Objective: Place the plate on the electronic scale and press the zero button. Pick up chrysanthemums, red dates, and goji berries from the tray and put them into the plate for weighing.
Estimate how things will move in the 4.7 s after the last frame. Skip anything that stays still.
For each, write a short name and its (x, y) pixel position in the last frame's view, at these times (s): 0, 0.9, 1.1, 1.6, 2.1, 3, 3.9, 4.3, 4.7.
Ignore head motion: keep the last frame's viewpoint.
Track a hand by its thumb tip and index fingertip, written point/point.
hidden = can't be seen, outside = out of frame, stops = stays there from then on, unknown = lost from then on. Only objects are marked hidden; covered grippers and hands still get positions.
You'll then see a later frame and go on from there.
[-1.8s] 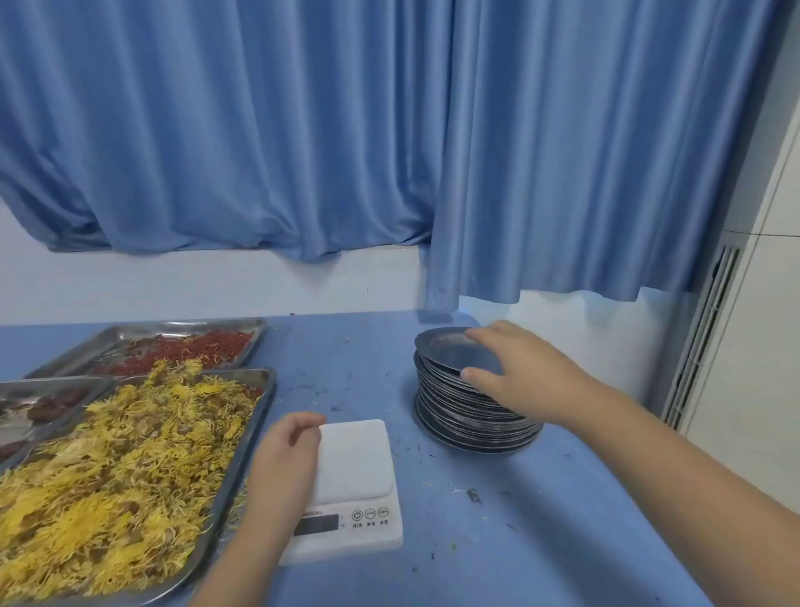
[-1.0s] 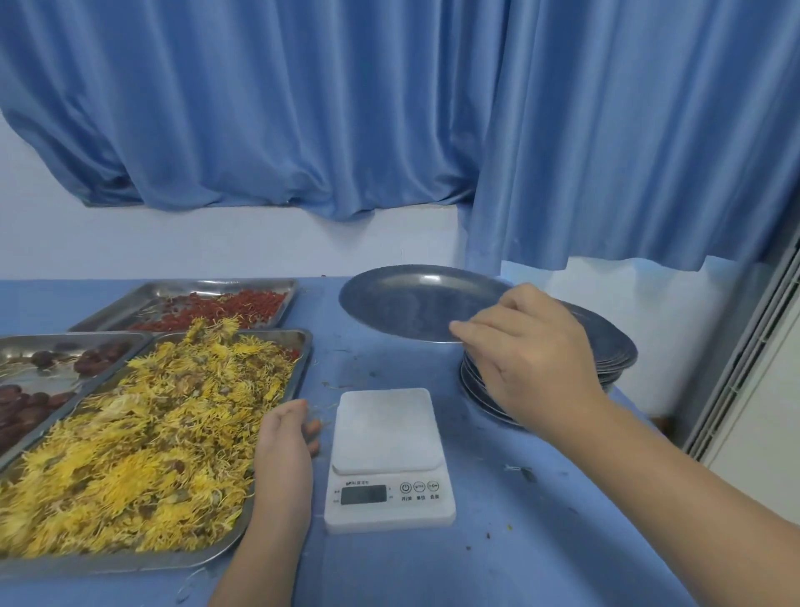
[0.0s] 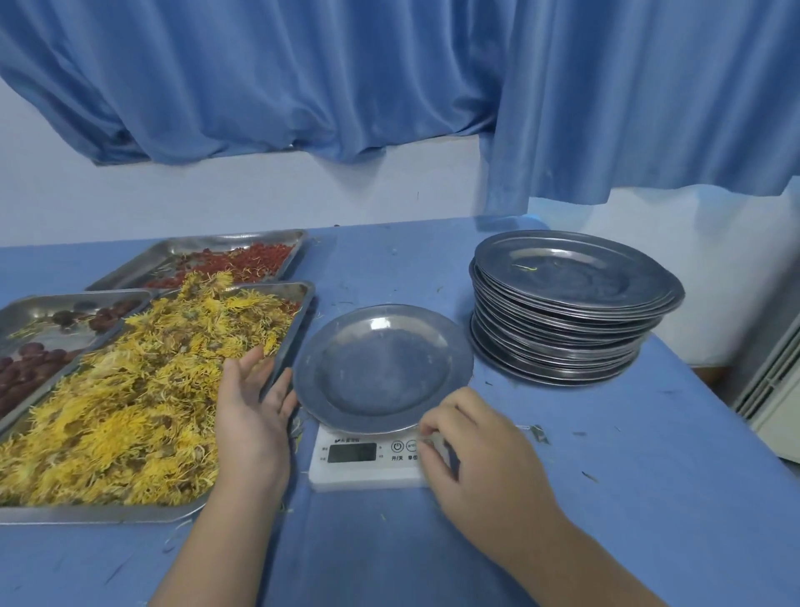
yellow chrysanthemum with brown center: hidden hidden hidden hidden hidden (206, 280) (366, 309) (384, 356) (384, 356)
left hand: (229, 358)/(261, 344) (256, 362)/(267, 347) (267, 362)/(282, 348) (274, 362)/(290, 350) (208, 287)/(223, 283) (218, 286)/(215, 288) (374, 311)/(377, 313) (366, 315)/(366, 328) (166, 288)/(184, 287)
right hand: (422, 443)/(423, 444) (415, 481)/(422, 457) (409, 477)/(430, 465) (410, 347)/(447, 389) (402, 346)/(437, 383) (384, 355)/(418, 387) (410, 338)/(447, 372) (396, 345)/(436, 380) (252, 393)/(269, 405)

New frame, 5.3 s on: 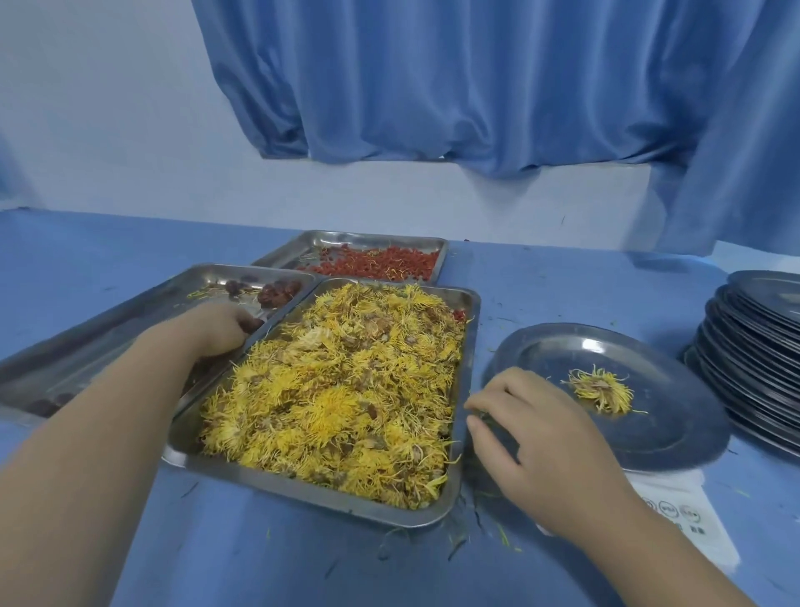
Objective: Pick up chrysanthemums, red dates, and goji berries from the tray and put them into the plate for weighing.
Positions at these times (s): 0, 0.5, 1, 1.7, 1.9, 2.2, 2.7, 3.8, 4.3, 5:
red date: hidden (247, 292) (503, 330) (565, 410) stops
pinch of red goji berries: hidden hidden hidden hidden hidden hidden hidden hidden (412, 262) (571, 290)
left hand: (232, 333)/(261, 331) (272, 305)/(282, 284) (516, 350)/(534, 332) (479, 263)/(481, 263) (412, 203)/(413, 212) (399, 245)/(393, 249) (394, 279)/(390, 279) (401, 279)/(399, 287) (413, 261)/(414, 258) (562, 296)/(573, 283)
right hand: (473, 418)/(468, 419) (528, 393)/(522, 415) (653, 357)/(684, 412) (593, 306)/(613, 337) (566, 293)/(567, 307) (563, 295)/(569, 311) (574, 291)/(577, 309) (569, 282)/(578, 303) (575, 277)/(586, 299) (673, 290)/(678, 317)

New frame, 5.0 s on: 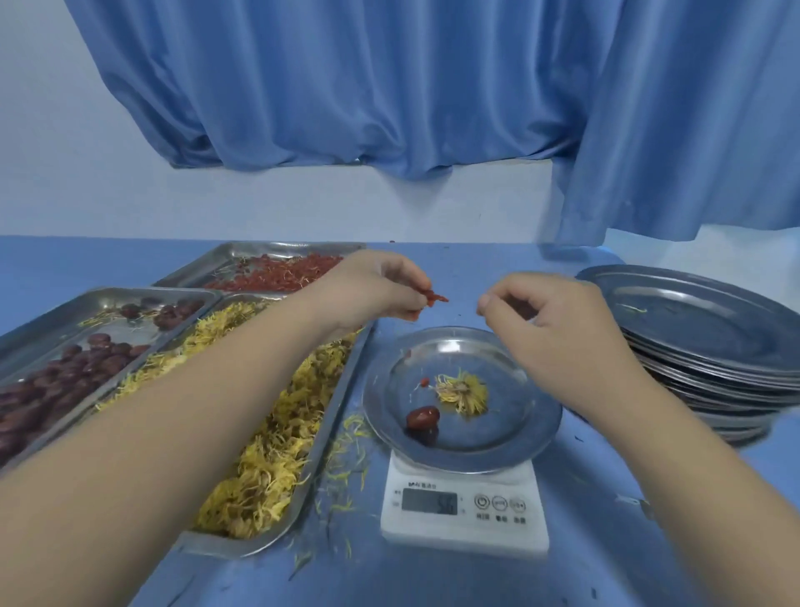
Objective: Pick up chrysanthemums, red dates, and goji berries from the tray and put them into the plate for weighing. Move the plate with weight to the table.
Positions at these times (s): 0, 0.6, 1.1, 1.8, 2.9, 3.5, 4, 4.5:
round metal plate: (461, 398) (461, 398) (461, 398) (456, 394) (420, 256) (413, 259) (402, 247) (406, 247)
pinch of red goji berries: (431, 298) (402, 246) stops
left hand: (419, 305)/(424, 293) (431, 332)/(444, 325) (425, 336)/(432, 322) (410, 279)/(426, 283) (289, 273)/(305, 274) (253, 270)/(268, 264) (269, 269)/(280, 266) (292, 270)/(302, 271)
right hand: (486, 300)/(492, 325) (540, 395)/(541, 420) (545, 393)/(540, 414) (534, 407)/(541, 411) (444, 272)/(443, 267) (420, 268)/(426, 258) (403, 254)/(414, 247) (398, 247)/(392, 244)

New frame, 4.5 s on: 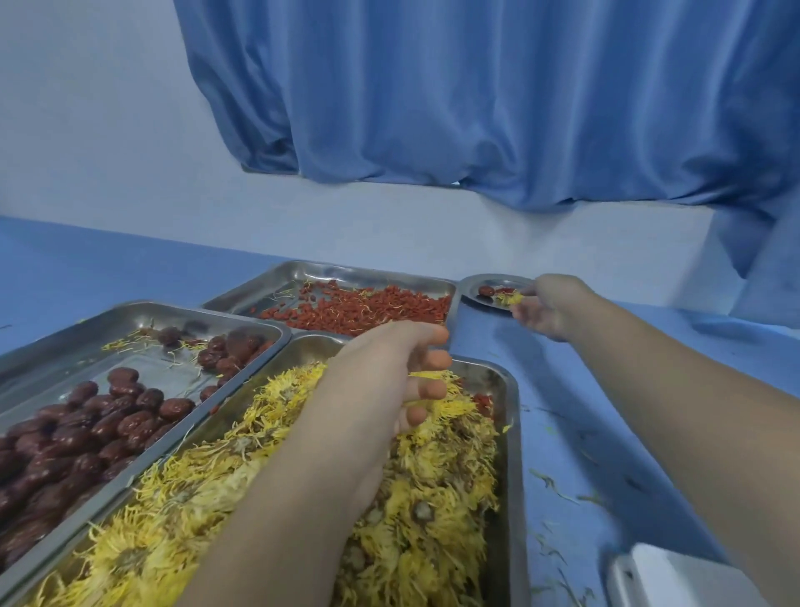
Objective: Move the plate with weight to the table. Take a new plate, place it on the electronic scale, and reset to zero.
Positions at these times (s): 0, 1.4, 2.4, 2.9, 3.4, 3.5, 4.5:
left hand: (435, 328)/(447, 331) (624, 596)/outside (552, 541)/(581, 555) (559, 547)/(588, 564) (570, 568)/(604, 583) (568, 568)/(608, 589) (605, 600)/outside
right hand: (527, 298)/(522, 293) outside outside outside unknown

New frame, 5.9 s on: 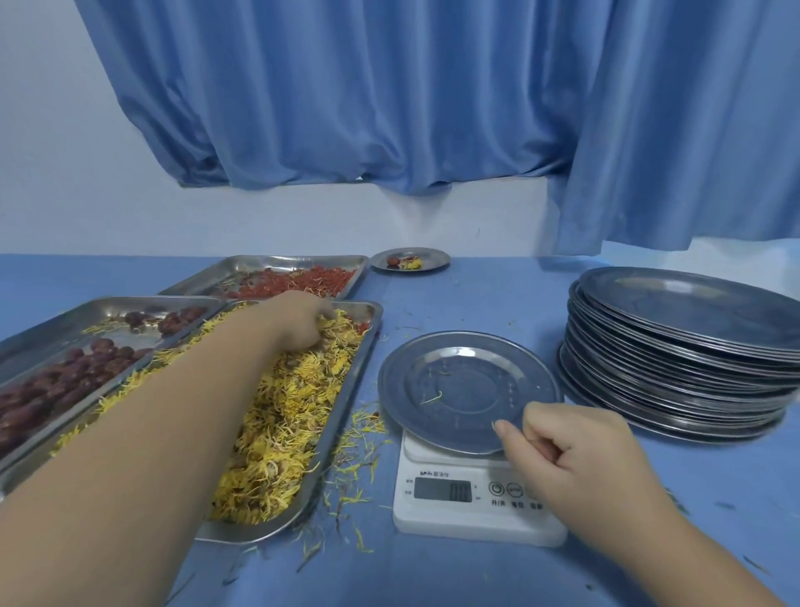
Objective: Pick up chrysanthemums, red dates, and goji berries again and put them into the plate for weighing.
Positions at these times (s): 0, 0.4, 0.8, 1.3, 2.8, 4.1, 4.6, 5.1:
yellow dried chrysanthemum: (322, 320) (287, 285) (276, 284) (294, 295) (482, 420) stops
left hand: (318, 337)/(338, 319) (300, 289)/(291, 297) (300, 286)/(287, 278) (304, 311)/(301, 297) (304, 378)/(327, 347) (314, 336)/(313, 331) (321, 328)/(307, 332) (305, 340)/(296, 332)

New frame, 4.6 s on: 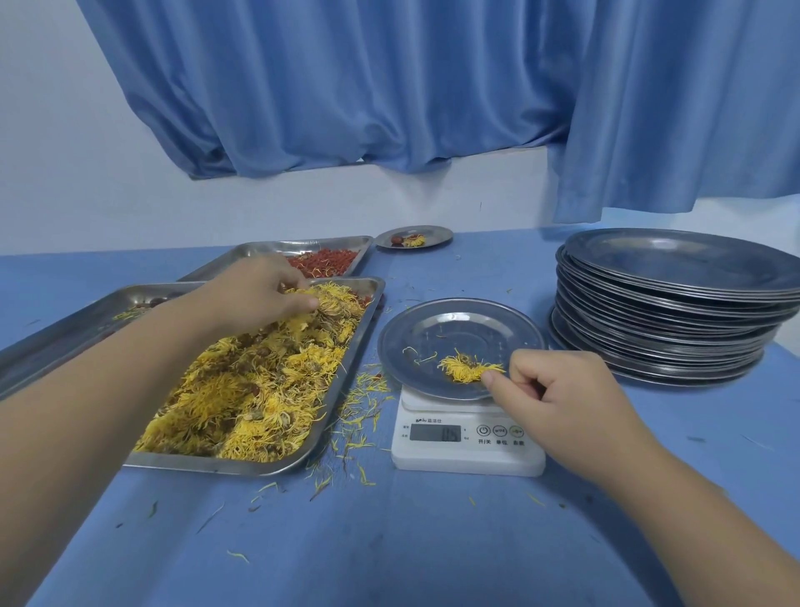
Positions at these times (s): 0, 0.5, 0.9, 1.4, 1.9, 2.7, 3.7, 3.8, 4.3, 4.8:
small yellow dried chrysanthemum: hidden (295, 299) (285, 317) (283, 324) (350, 294) (449, 343) stops
red date: hidden hidden hidden hidden hidden hidden hidden (159, 339) (143, 327) (287, 279)
left hand: (323, 298)/(310, 302) (309, 310)/(301, 303) (297, 336)/(310, 329) (301, 334)/(286, 345) (370, 302)/(362, 317) (390, 307)/(406, 304) (144, 345)/(182, 335) (140, 347)/(178, 338) (149, 332)/(155, 324) (311, 276)/(320, 282)
right hand: (485, 377)/(549, 402) (482, 380)/(546, 404) (482, 381)/(546, 402) (484, 378)/(547, 401) (492, 372)/(557, 396) (461, 376)/(516, 405) (356, 373)/(363, 384) (359, 369)/(368, 384) (363, 365)/(369, 380) (444, 312)/(435, 325)

